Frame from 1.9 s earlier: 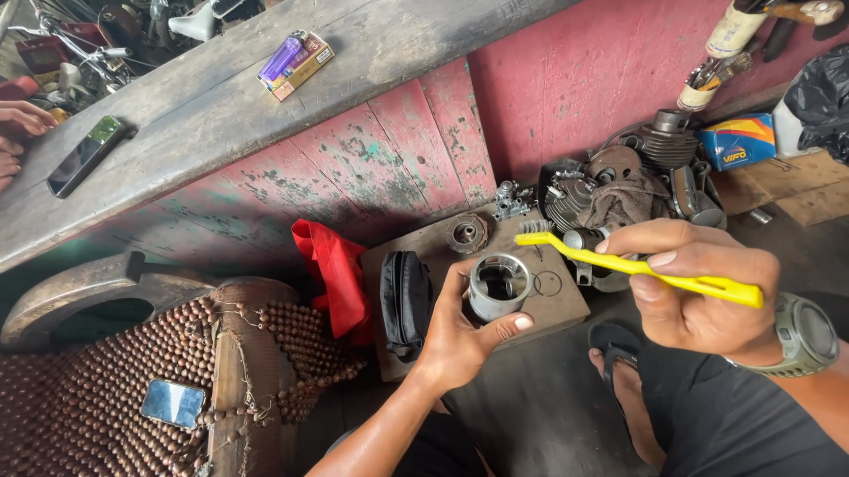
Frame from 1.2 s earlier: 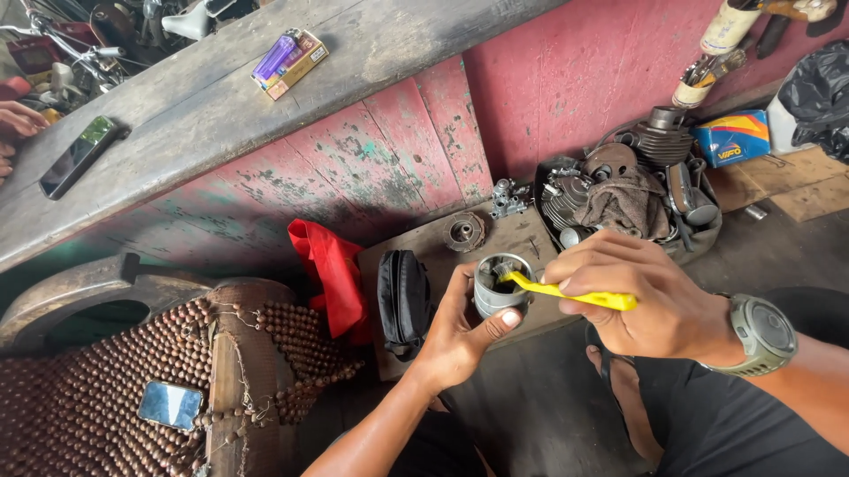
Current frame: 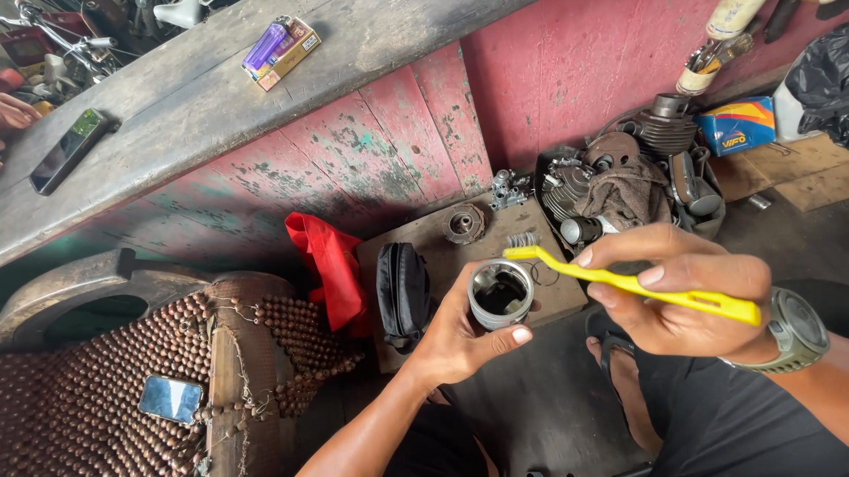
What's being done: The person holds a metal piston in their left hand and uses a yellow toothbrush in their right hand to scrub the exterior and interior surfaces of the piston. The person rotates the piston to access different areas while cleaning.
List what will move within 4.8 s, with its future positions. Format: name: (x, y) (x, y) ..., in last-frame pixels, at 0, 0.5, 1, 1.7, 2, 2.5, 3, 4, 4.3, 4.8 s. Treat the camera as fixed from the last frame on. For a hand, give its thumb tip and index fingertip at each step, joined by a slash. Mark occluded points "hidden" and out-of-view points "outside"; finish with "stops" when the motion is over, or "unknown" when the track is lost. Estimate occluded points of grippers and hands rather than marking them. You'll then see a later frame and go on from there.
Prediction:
yellow toothbrush: (630, 284) (605, 345) (564, 346) (564, 349) (559, 353) (613, 316) (597, 328) (565, 338) (603, 331) (566, 326)
left hand: (527, 335)/(513, 274) (528, 335)/(512, 267) (525, 331)/(506, 259) (521, 334)/(492, 271) (518, 330)/(491, 267) (511, 331)/(493, 252) (528, 351)/(497, 291) (525, 337)/(519, 273) (523, 329)/(511, 270) (525, 324)/(513, 277)
right hand: (609, 290)/(648, 279) (576, 353)/(647, 350) (544, 360)/(565, 347) (547, 373)/(566, 352) (541, 374)/(567, 361) (592, 325)/(629, 308) (574, 338)/(597, 316) (560, 349)/(556, 342) (578, 337)/(594, 324) (545, 334)/(556, 319)

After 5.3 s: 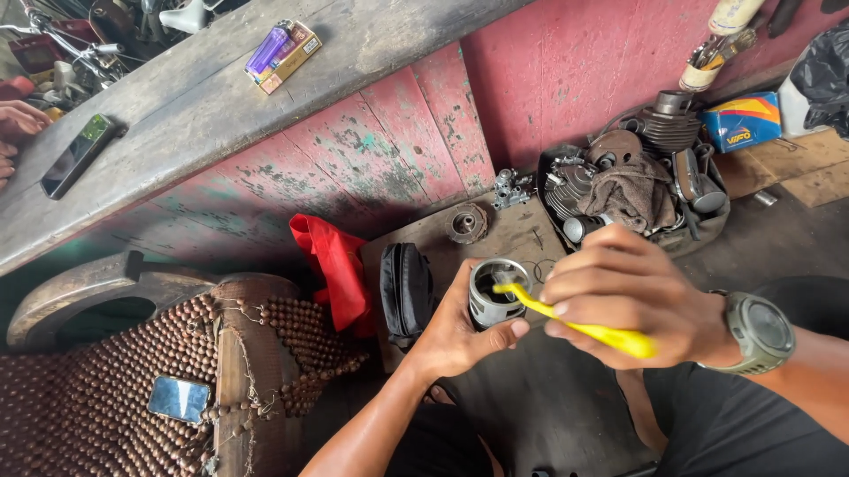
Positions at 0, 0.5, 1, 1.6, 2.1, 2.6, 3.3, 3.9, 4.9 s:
yellow toothbrush: (570, 321) (571, 320) (574, 314) (573, 318) (559, 322) (594, 305) (577, 323) (582, 348) (611, 366)
left hand: (525, 324)/(510, 282) (524, 324)/(505, 282) (527, 319)/(500, 276) (532, 324)/(502, 279) (532, 324)/(501, 280) (526, 323)/(500, 282) (526, 328)/(515, 282) (515, 335)/(512, 276) (506, 330)/(496, 264)
right hand: (550, 328)/(565, 311) (551, 324)/(562, 308) (559, 317)/(563, 308) (555, 326)/(566, 311) (534, 327)/(549, 312) (571, 304)/(591, 302) (558, 329)/(566, 317) (557, 357)/(566, 344) (588, 377)/(610, 368)

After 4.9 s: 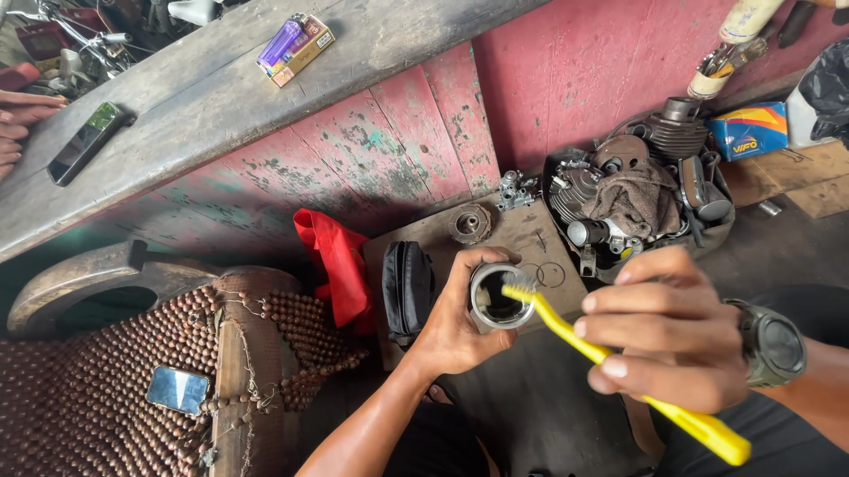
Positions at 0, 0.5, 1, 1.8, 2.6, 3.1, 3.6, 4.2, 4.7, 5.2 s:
silver metal piston: (501, 297) (492, 289) (480, 289) (466, 290) (466, 289) (464, 289) (458, 282) (455, 280) stops
yellow toothbrush: (620, 368) (581, 326) (523, 286) (519, 288) (524, 274) (547, 260) (531, 279) (525, 277) (528, 283) (531, 283)
left hand: (511, 331)/(503, 264) (508, 326)/(506, 271) (493, 329)/(488, 275) (474, 329)/(472, 279) (474, 321)/(477, 273) (475, 318)/(478, 276) (469, 314)/(472, 260) (471, 312)/(464, 261) (477, 307)/(463, 253) (484, 304)/(463, 251)
right hand: (595, 379)/(618, 370) (555, 332)/(565, 314) (506, 301)/(494, 279) (498, 303)/(496, 284) (512, 289)/(503, 274) (531, 264)/(541, 257) (512, 297)/(526, 277) (507, 284)/(523, 273) (493, 290)/(490, 276) (498, 287)/(488, 277)

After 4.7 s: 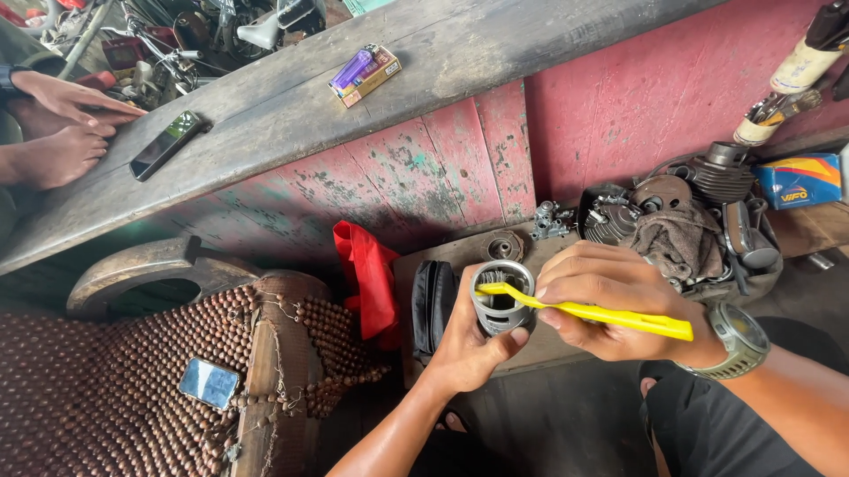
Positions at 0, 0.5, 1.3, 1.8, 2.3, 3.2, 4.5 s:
yellow toothbrush: (581, 310) (584, 311) (584, 309) (582, 308) (571, 316) (575, 326) (592, 292)
left hand: (523, 330)/(509, 277) (529, 328)/(509, 275) (524, 337)/(509, 278) (521, 350)/(503, 283) (532, 336)/(507, 282) (534, 325)/(490, 279) (537, 325)/(500, 276)
right hand: (546, 314)/(543, 300) (550, 312)/(541, 301) (551, 312)/(542, 301) (550, 318)/(541, 303) (539, 323)/(534, 307) (531, 327)/(518, 310) (538, 289)/(541, 280)

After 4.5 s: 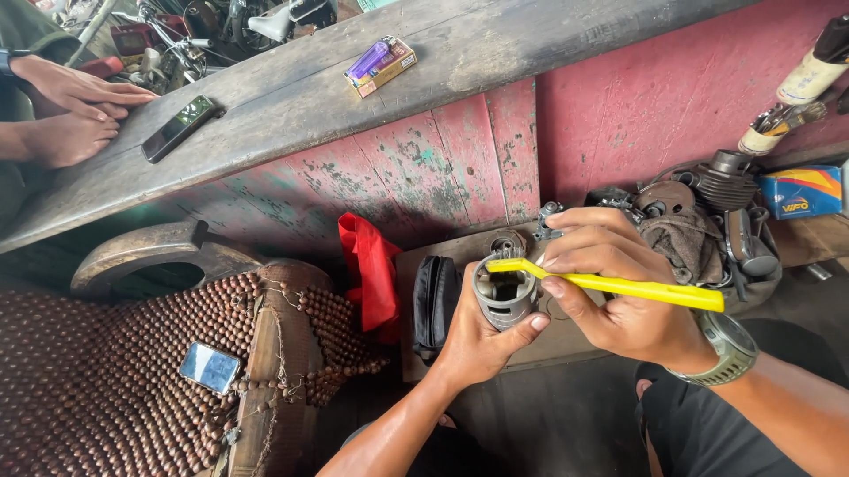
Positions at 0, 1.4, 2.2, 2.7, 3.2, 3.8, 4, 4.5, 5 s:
silver metal piston: (505, 293) (505, 303) (510, 303) (513, 302) (515, 304) (520, 309) (518, 306) (525, 314) (518, 307)
yellow toothbrush: (601, 282) (589, 301) (595, 294) (601, 281) (598, 288) (595, 293) (598, 290) (603, 295) (608, 288)
left hand: (542, 317)/(507, 269) (540, 331)/(504, 281) (545, 333)/(503, 278) (547, 334)/(504, 273) (551, 337)/(511, 278) (554, 343)/(515, 279) (553, 341)/(515, 279) (559, 349)/(517, 285) (552, 341)/(511, 279)
right hand: (548, 278)/(551, 270) (538, 305)/(536, 298) (544, 304)/(539, 292) (553, 292)/(549, 285) (548, 300)/(542, 293) (546, 310)/(539, 295) (550, 306)/(542, 291) (551, 312)/(547, 297) (555, 300)/(552, 289)

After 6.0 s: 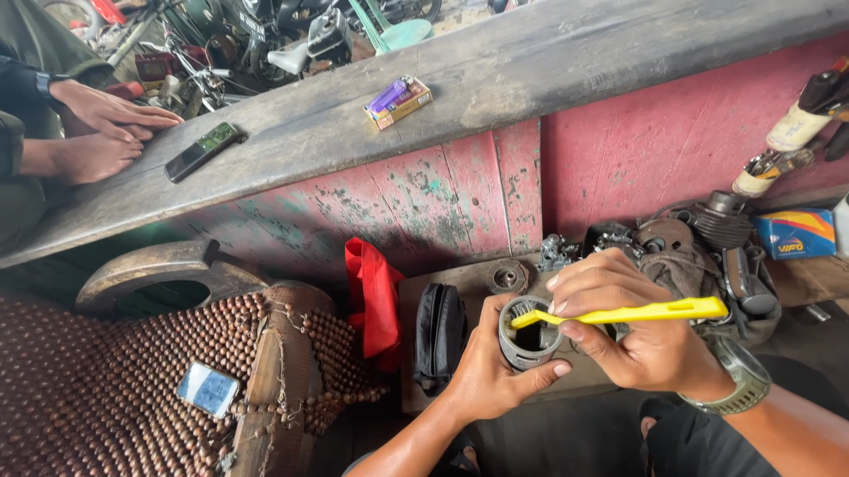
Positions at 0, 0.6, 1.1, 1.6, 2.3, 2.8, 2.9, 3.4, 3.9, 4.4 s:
silver metal piston: (531, 333) (540, 334) (534, 332) (528, 344) (524, 349) (537, 349) (535, 352) (541, 345) (539, 338) (534, 335)
yellow toothbrush: (617, 314) (611, 303) (579, 322) (589, 329) (570, 333) (599, 319) (584, 336) (608, 325) (602, 329) (608, 332)
left hand: (564, 369)/(526, 307) (569, 372)/(529, 310) (565, 367)/(526, 311) (559, 379)/(525, 320) (552, 383)/(525, 316) (564, 385)/(536, 316) (566, 388)/(534, 320) (565, 378)/(539, 316) (567, 370)/(542, 308) (564, 365)/(534, 305)
right hand: (568, 326)/(562, 315) (569, 318)/(585, 299) (546, 337)/(553, 319) (554, 343)/(562, 324) (539, 351)/(543, 334) (564, 337)/(571, 319) (550, 356)/(555, 335) (570, 339)/(577, 322) stops

